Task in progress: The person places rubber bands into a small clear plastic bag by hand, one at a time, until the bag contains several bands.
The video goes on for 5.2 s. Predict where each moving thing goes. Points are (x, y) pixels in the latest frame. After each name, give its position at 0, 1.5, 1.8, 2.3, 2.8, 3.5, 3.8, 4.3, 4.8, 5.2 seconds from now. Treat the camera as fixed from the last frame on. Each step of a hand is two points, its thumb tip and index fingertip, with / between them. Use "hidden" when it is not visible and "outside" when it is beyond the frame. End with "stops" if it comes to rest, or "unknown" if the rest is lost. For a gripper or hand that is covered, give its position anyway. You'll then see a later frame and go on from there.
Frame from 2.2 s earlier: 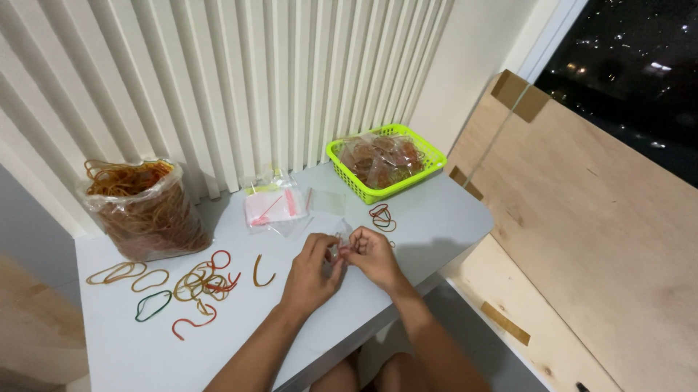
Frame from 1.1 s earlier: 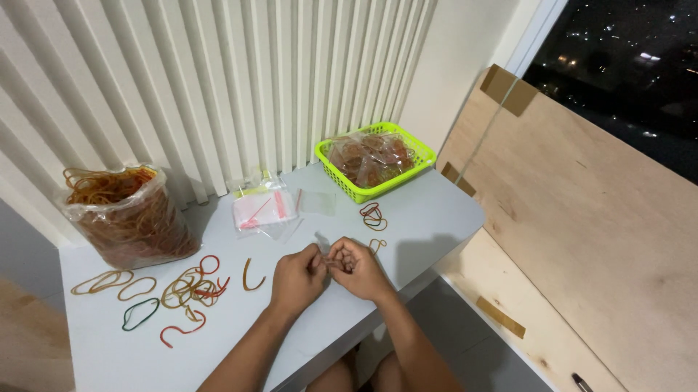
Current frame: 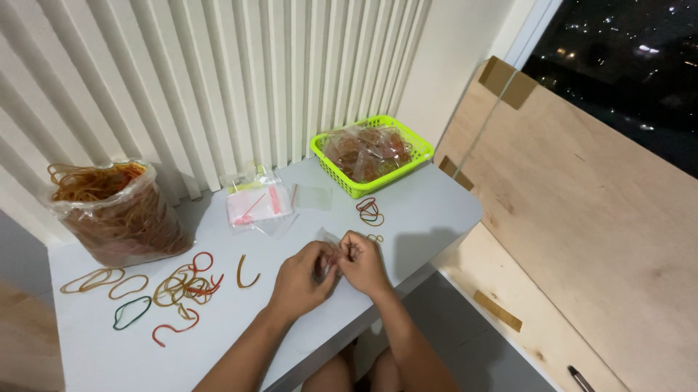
small clear zip bag: (328, 248) (328, 251) (343, 252) (336, 255) (337, 255) (335, 255) stops
small bunch of reddish rubber bands: (369, 211) (369, 211) (369, 211) (369, 211) (369, 211) (369, 211) (377, 212) (337, 256) (330, 258) hidden
left hand: (334, 269)/(330, 257) (328, 270)/(325, 243) (345, 283)/(344, 246) (339, 272)/(334, 239) (336, 272)/(335, 238) stops
right hand: (342, 258)/(344, 256) (330, 265)/(334, 257) (339, 261)/(348, 256) (349, 254)/(342, 237) (373, 212)/(374, 207) (375, 210)/(372, 201) (376, 210)/(371, 201) (338, 253)/(339, 248) (337, 270)/(332, 253) (332, 250)/(338, 241)

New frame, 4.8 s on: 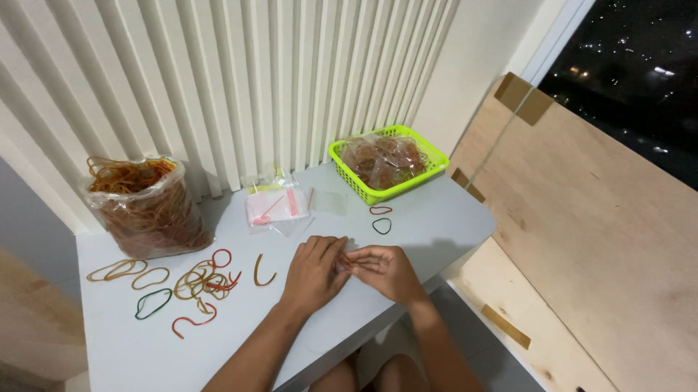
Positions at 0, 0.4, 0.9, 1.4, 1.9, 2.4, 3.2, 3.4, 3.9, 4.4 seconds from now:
left hand: (346, 271)/(345, 242) (346, 271)/(346, 241) (343, 265)/(341, 238) (346, 270)/(345, 242) (347, 269)/(346, 241) (345, 270)/(345, 239) (346, 268)/(347, 242) (345, 268)/(346, 243) (348, 272)/(352, 241) (356, 284)/(356, 249)
right hand: (352, 273)/(348, 256) (347, 253)/(353, 245) (347, 262)/(343, 256) (351, 261)/(345, 255) (349, 257)/(350, 250) (356, 252)/(356, 249) (345, 259)/(351, 253) (347, 265)/(344, 261) (348, 263)/(343, 256) (354, 264)/(349, 255)

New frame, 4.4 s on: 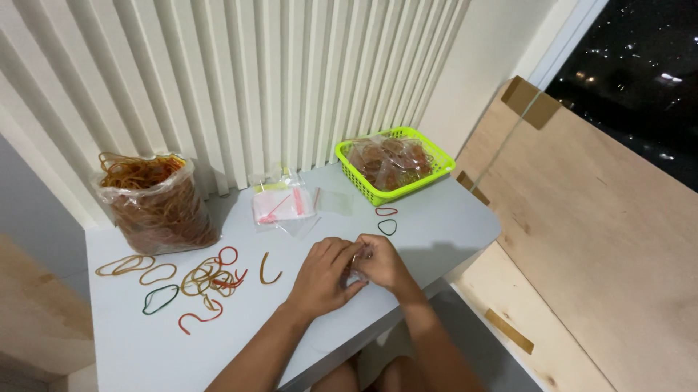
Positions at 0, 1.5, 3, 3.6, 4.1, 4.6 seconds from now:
small clear zip bag: (356, 265) (346, 252) stops
dark green rubber band: (387, 226) (352, 250) (357, 253) (347, 253) stops
left hand: (361, 282)/(362, 247) (351, 269)/(346, 238) (346, 266)/(343, 236) (348, 265)/(347, 239) (346, 271)/(346, 238) (346, 264)/(341, 235)
right hand: (358, 263)/(353, 254) (356, 252)/(354, 263) (362, 251)/(361, 240) (350, 254)/(350, 244) (351, 274)/(347, 269) (356, 258)/(358, 246)

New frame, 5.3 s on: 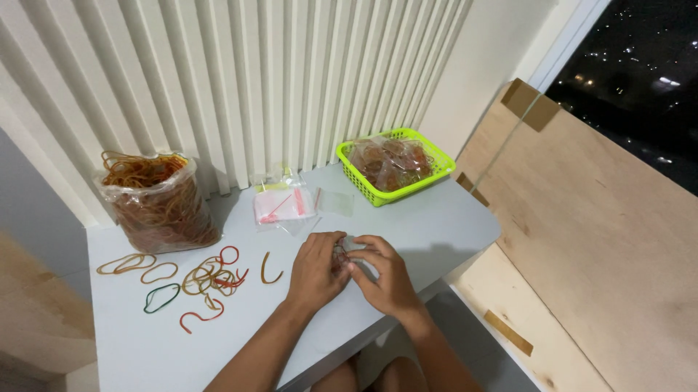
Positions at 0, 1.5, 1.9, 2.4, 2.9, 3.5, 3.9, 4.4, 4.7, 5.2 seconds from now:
small clear zip bag: (345, 250) (343, 250) (346, 251) (346, 257) (337, 265) stops
left hand: (346, 267)/(345, 235) (346, 265)/(342, 235) (347, 264)/(344, 234) (354, 273)/(348, 233) (334, 247)/(337, 245) (335, 244)/(337, 251) (339, 249)/(337, 255) (339, 247)/(340, 254) (338, 247)/(339, 254) (332, 244)/(336, 250)
right hand: (351, 265)/(346, 256) (354, 272)/(345, 257) (355, 275)/(343, 258) (349, 252)/(347, 255) (345, 259)/(345, 255) (335, 272)/(336, 270) (350, 253)/(345, 254) (346, 259)/(344, 263) (348, 258)/(350, 251) (344, 260)/(343, 263)

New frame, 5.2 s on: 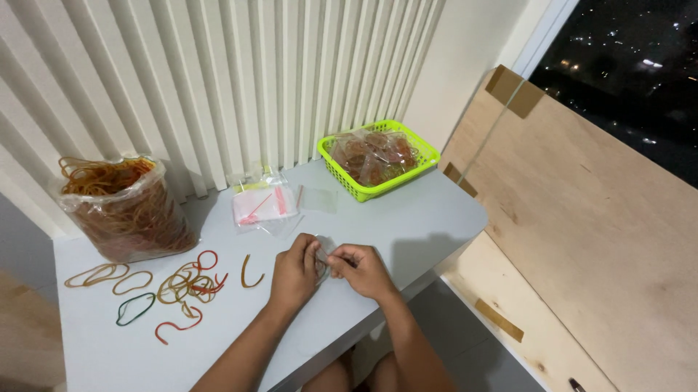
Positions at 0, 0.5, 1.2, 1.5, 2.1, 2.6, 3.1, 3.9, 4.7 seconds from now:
small clear zip bag: (323, 261) (323, 262) (321, 276) (320, 278) (328, 279) (327, 252) (395, 170) (379, 156) (379, 156)
small clear zip bag: (318, 199) (318, 199) (318, 199) (318, 199) (318, 199) (318, 199) (318, 199) (316, 199) (344, 240)
left hand: (315, 243)/(319, 249) (316, 245)/(320, 251) (324, 255)/(328, 260) (330, 264)/(332, 266) (323, 249)/(327, 261) (313, 243)/(316, 244) (323, 254)/(330, 256) (316, 253)/(326, 254) (322, 253)/(324, 248)
right hand: (328, 259)/(327, 262) (328, 262)/(328, 265) (335, 261)/(334, 261) (333, 263)/(333, 259) (333, 256)/(333, 254) (329, 256)/(333, 251) (403, 179)/(404, 182) (310, 220)/(312, 200) (348, 254)/(344, 259)

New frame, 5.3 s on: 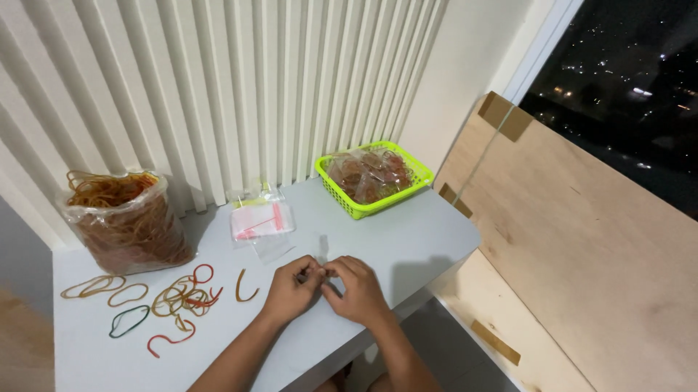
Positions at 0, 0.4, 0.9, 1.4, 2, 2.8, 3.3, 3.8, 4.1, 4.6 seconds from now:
small clear zip bag: (323, 253) (325, 259) (329, 256) (337, 257) (326, 270) (334, 258) (337, 269) (342, 268) (340, 267) (338, 284)
left hand: (319, 272)/(317, 280) (322, 273)/(320, 277) (324, 275)/(323, 280) (329, 280)/(322, 278) (323, 274)/(322, 277) (339, 297)/(342, 257) (343, 297)/(343, 258) (339, 291)/(340, 258) (340, 296)/(341, 257) (346, 295)/(340, 256)
right hand: (324, 283)/(323, 273) (328, 273)/(325, 278) (322, 288)/(325, 277) (329, 281)/(329, 279) (330, 273)/(333, 275) (335, 268)/(340, 269) (349, 277)/(347, 271) (348, 263)/(348, 257) (347, 270)/(342, 270) (342, 275)/(335, 276)

